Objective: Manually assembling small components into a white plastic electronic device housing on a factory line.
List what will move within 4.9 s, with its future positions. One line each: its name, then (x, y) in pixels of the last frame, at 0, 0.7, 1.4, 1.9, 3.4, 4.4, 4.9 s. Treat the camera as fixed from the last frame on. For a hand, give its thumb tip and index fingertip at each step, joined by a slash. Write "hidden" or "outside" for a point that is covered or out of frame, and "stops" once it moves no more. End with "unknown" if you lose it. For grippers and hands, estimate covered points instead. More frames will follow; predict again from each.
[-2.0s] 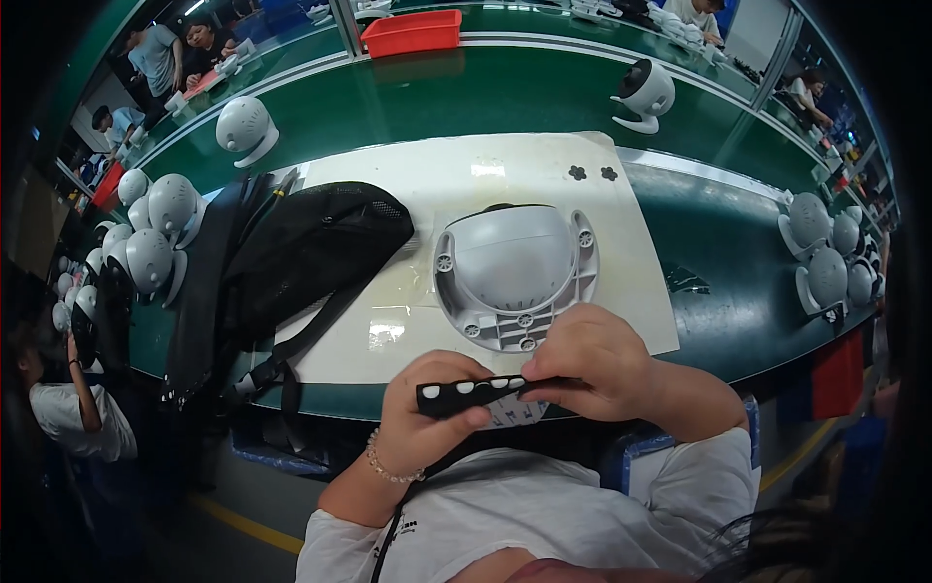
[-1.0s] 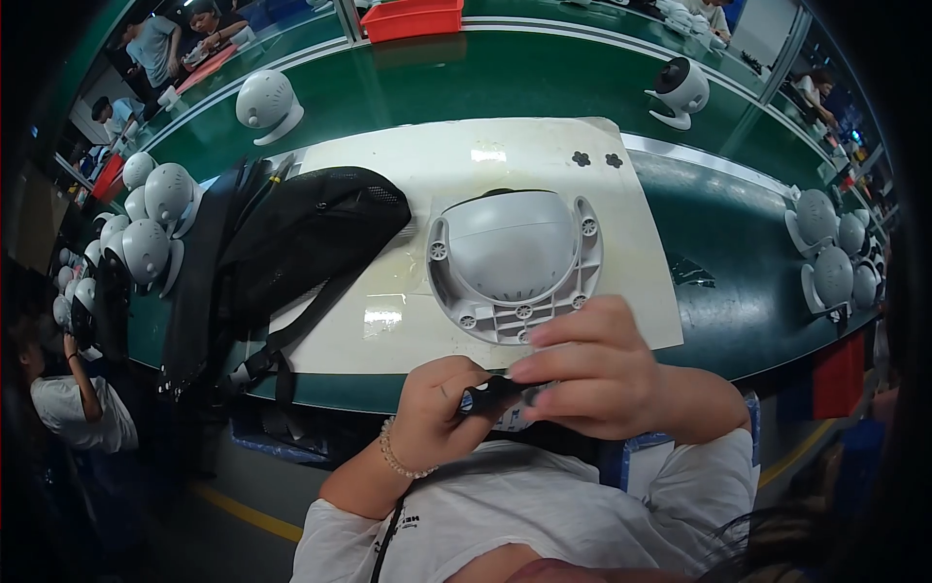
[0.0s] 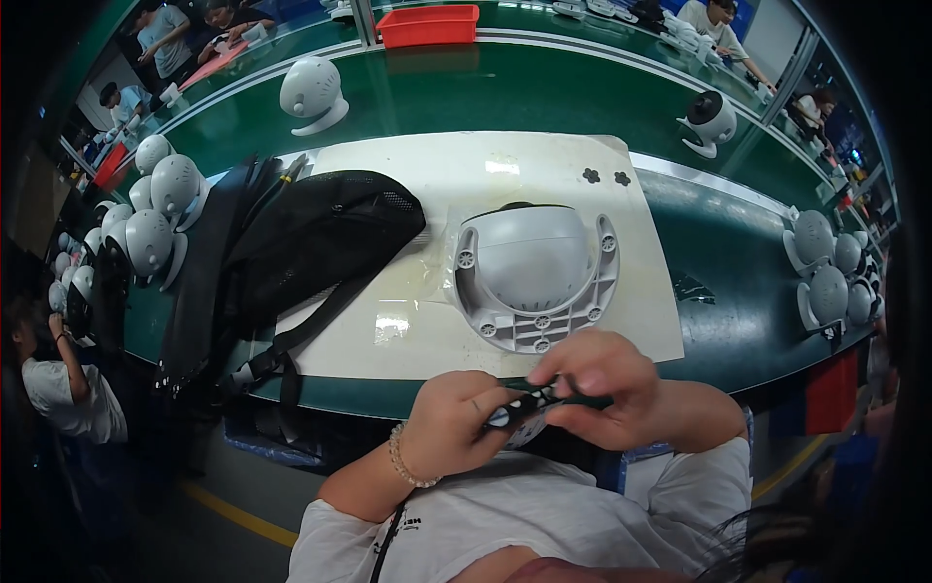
black adhesive pad sheet: (524, 407) (507, 398) (526, 403) (526, 399) (532, 404) (527, 398) (524, 395)
white plastic fan housing: (533, 273) (533, 273) (539, 265) (535, 266) (508, 266) (524, 271) (540, 270)
round black rubber pad: hidden hidden (639, 214) (621, 222) (495, 261) (487, 254) (487, 254)
round black rubber pad: hidden (673, 233) (674, 187) (646, 228) (516, 232) (514, 328) (508, 328)
left hand: (511, 417)/(512, 396) (490, 408)/(485, 387) (494, 413)/(509, 391) stops
right hand: (551, 416)/(568, 379) (613, 289)/(673, 240) (628, 257)/(676, 186) (622, 261)/(641, 230) (534, 280)/(514, 239) (535, 352)/(539, 328) (516, 422)/(522, 387)

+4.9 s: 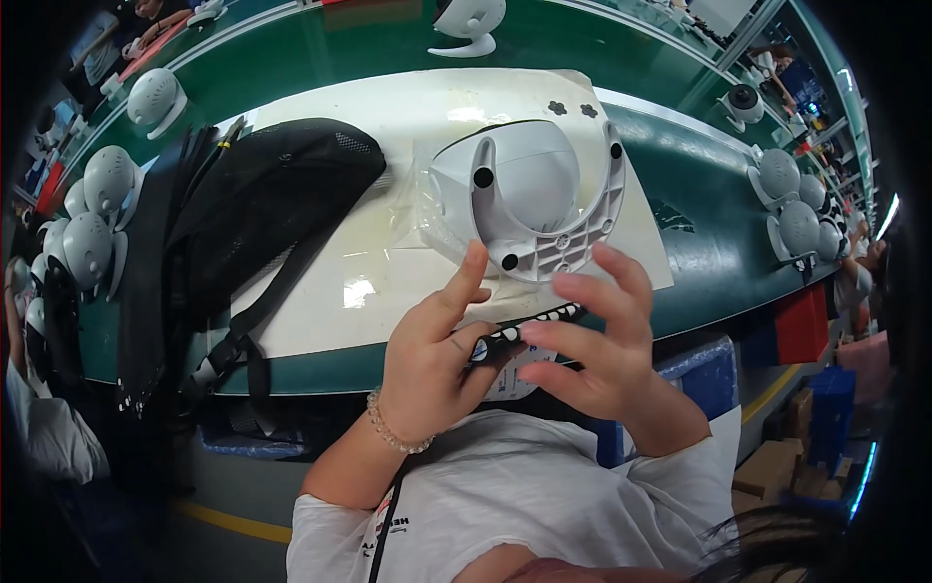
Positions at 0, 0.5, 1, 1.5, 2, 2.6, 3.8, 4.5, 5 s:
black adhesive pad sheet: (521, 341) (506, 347) (493, 368) (510, 358) (506, 350) (515, 335) (514, 328) (503, 331) (464, 393)
white plastic fan housing: (527, 197) (525, 193) (525, 193) (525, 193) (525, 193) (523, 192) (522, 191) (504, 191) (446, 265)
white plastic fan housing: (469, 20) (469, 20) (469, 20) (469, 20) (469, 20) (469, 20) (469, 20) (469, 20) (648, 53)
round black rubber pad: (616, 150) (616, 150) (616, 150) (616, 150) (616, 150) (616, 150) (616, 150) (606, 148) (555, 226)
round black rubber pad: (482, 176) (482, 176) (482, 176) (482, 176) (482, 176) (482, 176) (482, 176) (446, 181) hidden
left hand: (500, 353)/(489, 337) (486, 357)/(475, 341) (489, 372)/(488, 350) (503, 366)/(498, 343) (500, 363)/(481, 347) (496, 343)/(472, 332) (492, 335)/(468, 324) (483, 334)/(458, 321) (423, 404)/(423, 381)
right hand: (525, 371)/(528, 330) (521, 369)/(537, 367) (513, 367)/(518, 364) (530, 348)/(575, 312) (575, 299)/(615, 267) (575, 260)/(623, 207) (607, 234)/(638, 188) (642, 238)/(654, 176) (629, 80)/(674, 81)

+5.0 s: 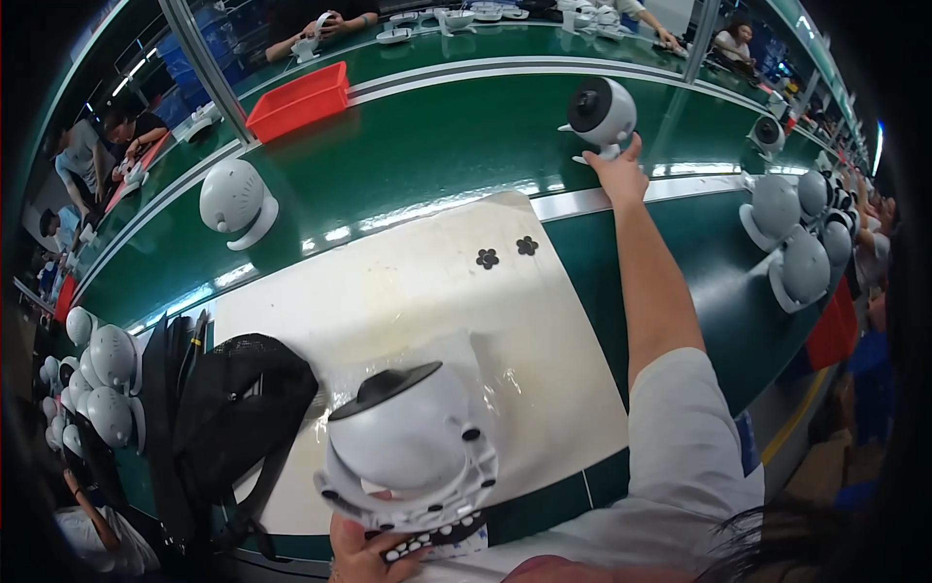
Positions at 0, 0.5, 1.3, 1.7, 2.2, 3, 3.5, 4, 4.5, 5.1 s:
black adhesive pad sheet: (437, 538) (439, 530) (450, 512) (447, 513) (449, 515) (410, 546) (393, 535) (395, 534) (411, 539) (427, 536)
white plastic fan housing: (405, 437) (404, 434) (404, 464) (403, 459) (400, 456) (453, 282) (543, 126) (597, 136) stops
white plastic fan housing: (601, 115) (627, 149) (669, 263) stops
white plastic fan housing: (236, 200) (236, 200) (236, 200) (236, 200) (236, 200) (236, 200) (236, 200) (400, 143) (408, 421) (403, 466)
round black rubber pad: (470, 434) (469, 423) (485, 398) (485, 398) (485, 398) (524, 193) hidden hidden hidden hidden
round black rubber pad: hidden hidden (348, 439) (348, 439) (348, 439) (374, 251) hidden hidden hidden hidden
round black rubber pad: hidden hidden (399, 487) (399, 487) (399, 487) (454, 317) hidden hidden hidden hidden
left hand: (402, 547)/(398, 532) (410, 546)/(404, 527) (434, 512)/(414, 500) (435, 515)/(414, 503) (437, 515)/(416, 501) (401, 552)/(377, 539) (386, 550)/(368, 532) (387, 548)/(370, 533) (404, 552)/(402, 533) (423, 549)/(414, 537)
right hand: (588, 154)/(639, 136) (626, 184)/(659, 164) (472, 494)/(480, 486) (479, 492)/(478, 491) (499, 508)/(473, 487) (508, 219)/(507, 231) (500, 176)/(512, 178) (406, 157)/(408, 157) (463, 340)/(454, 320) (473, 561)/(481, 538)

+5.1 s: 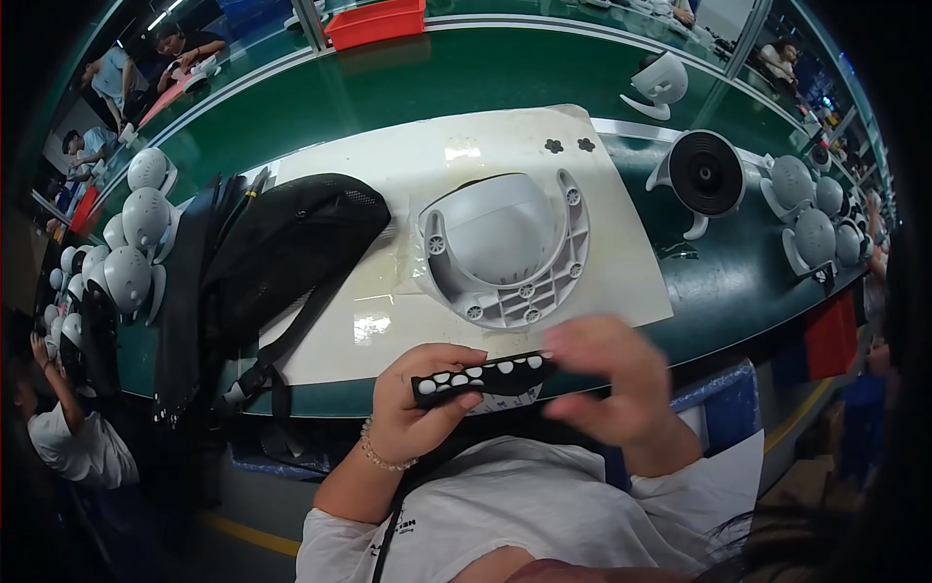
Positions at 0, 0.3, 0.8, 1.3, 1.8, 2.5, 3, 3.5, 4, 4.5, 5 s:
black adhesive pad sheet: (485, 379) (487, 385) (485, 388) (479, 397) (484, 384) (498, 370) stops
white plastic fan housing: (504, 245) (504, 245) (504, 245) (504, 245) (504, 245) (500, 241) (500, 246) (471, 243) (465, 245) (475, 248) (488, 241)
round black rubber pad: hidden hidden hidden hidden hidden (584, 158) (576, 167) (440, 246) stops
round black rubber pad: hidden hidden hidden hidden hidden (625, 125) (627, 191) (446, 177) (444, 194) (462, 237) (489, 306)
left hand: (477, 397)/(470, 380) (481, 397)/(474, 377) (485, 397)/(471, 381) (488, 399)/(478, 384) (485, 392)/(470, 385) (480, 375)/(472, 356) (482, 373)/(473, 353) (490, 375)/(480, 350) (489, 378)/(487, 349) (497, 371)/(486, 349) (497, 370)/(483, 347)
right hand: (553, 377)/(576, 323) (523, 404)/(529, 360) (531, 410)/(550, 389) (521, 389)/(520, 372) (520, 384)/(543, 371) (582, 213)/(624, 126) (580, 242)/(597, 187) (470, 257)/(456, 179) (480, 256)/(447, 206) (504, 291)/(455, 248) (499, 310)/(512, 300)

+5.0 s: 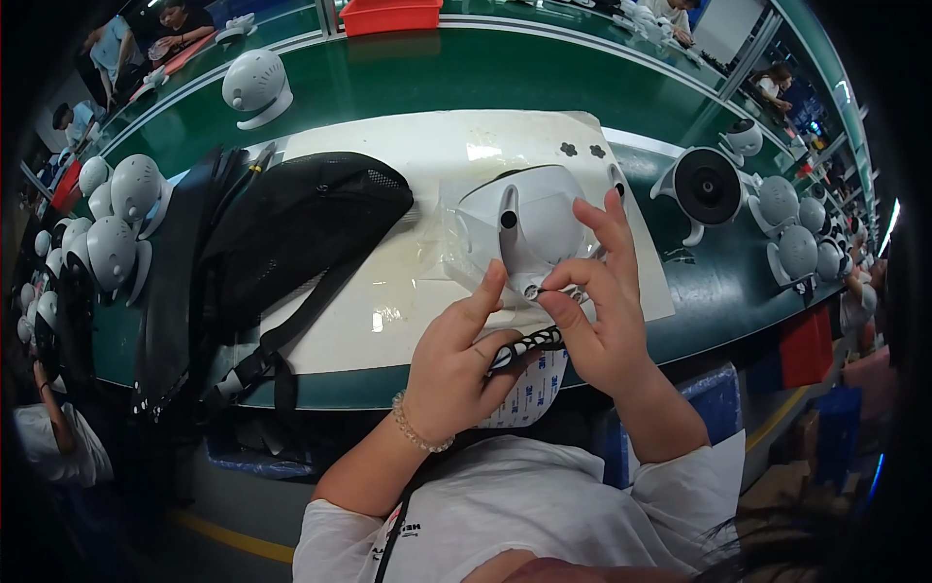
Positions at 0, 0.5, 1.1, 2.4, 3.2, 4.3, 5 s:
black adhesive pad sheet: (526, 361) (523, 362) (497, 381) (513, 380) (519, 400) (512, 372) (518, 378)
left hand: (525, 360)/(514, 336) (522, 360)/(509, 343) (518, 386)/(499, 366) (496, 388)/(489, 374) (474, 407)/(495, 386) (511, 386)/(504, 358) (519, 390)/(507, 381)
right hand: (545, 296)/(555, 288) (539, 337)/(538, 292) (533, 385)/(532, 362) (586, 387)/(597, 370) (584, 392)/(592, 348) (571, 377)/(588, 315) (561, 377)/(632, 312)

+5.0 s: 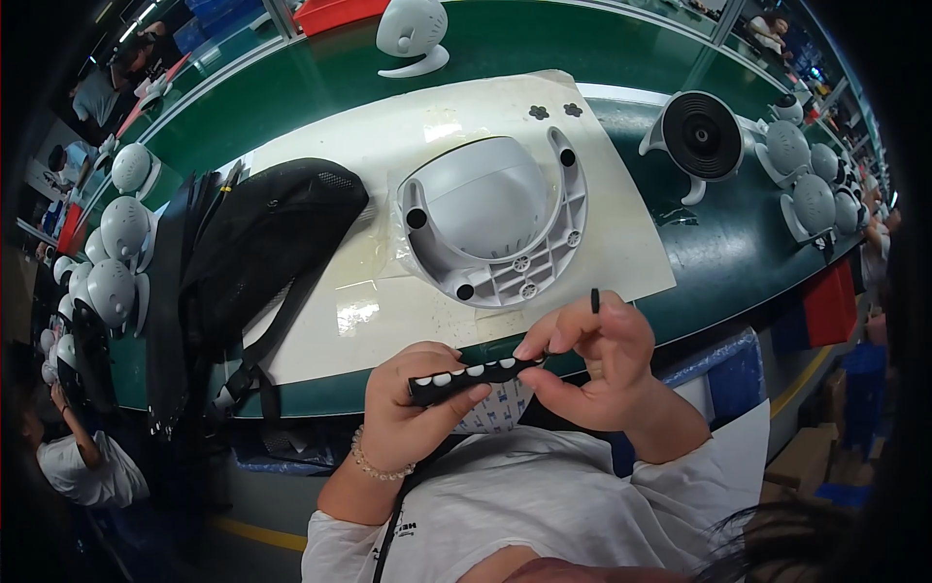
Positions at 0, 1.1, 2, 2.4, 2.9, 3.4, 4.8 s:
black adhesive pad sheet: (473, 380) (485, 373) (496, 364) (500, 364) (497, 367) (498, 360) (483, 362)
white plastic fan housing: (492, 214) (492, 214) (485, 216) (492, 214) (491, 211) (491, 211) (491, 173)
round black rubber pad: (566, 157) (566, 157) (566, 157) (566, 157) (566, 157) (566, 157) (543, 90)
round black rubber pad: (417, 219) (417, 219) (417, 219) (417, 219) (417, 219) (417, 219) (393, 181)
round black rubber pad: (465, 291) (465, 291) (465, 291) (465, 291) (465, 291) (465, 291) (462, 254)
left hand: (485, 389)/(470, 381) (482, 376)/(470, 365) (476, 361)/(480, 345) (478, 362)/(482, 345) (483, 359)/(484, 343) (488, 356)/(477, 343) (466, 364)/(462, 342)
right hand: (529, 374)/(581, 309) (593, 270)/(682, 198) (575, 294)/(602, 233) (538, 273)/(572, 208) (560, 293)/(546, 249) (556, 309)/(556, 265) (524, 226)/(527, 167)

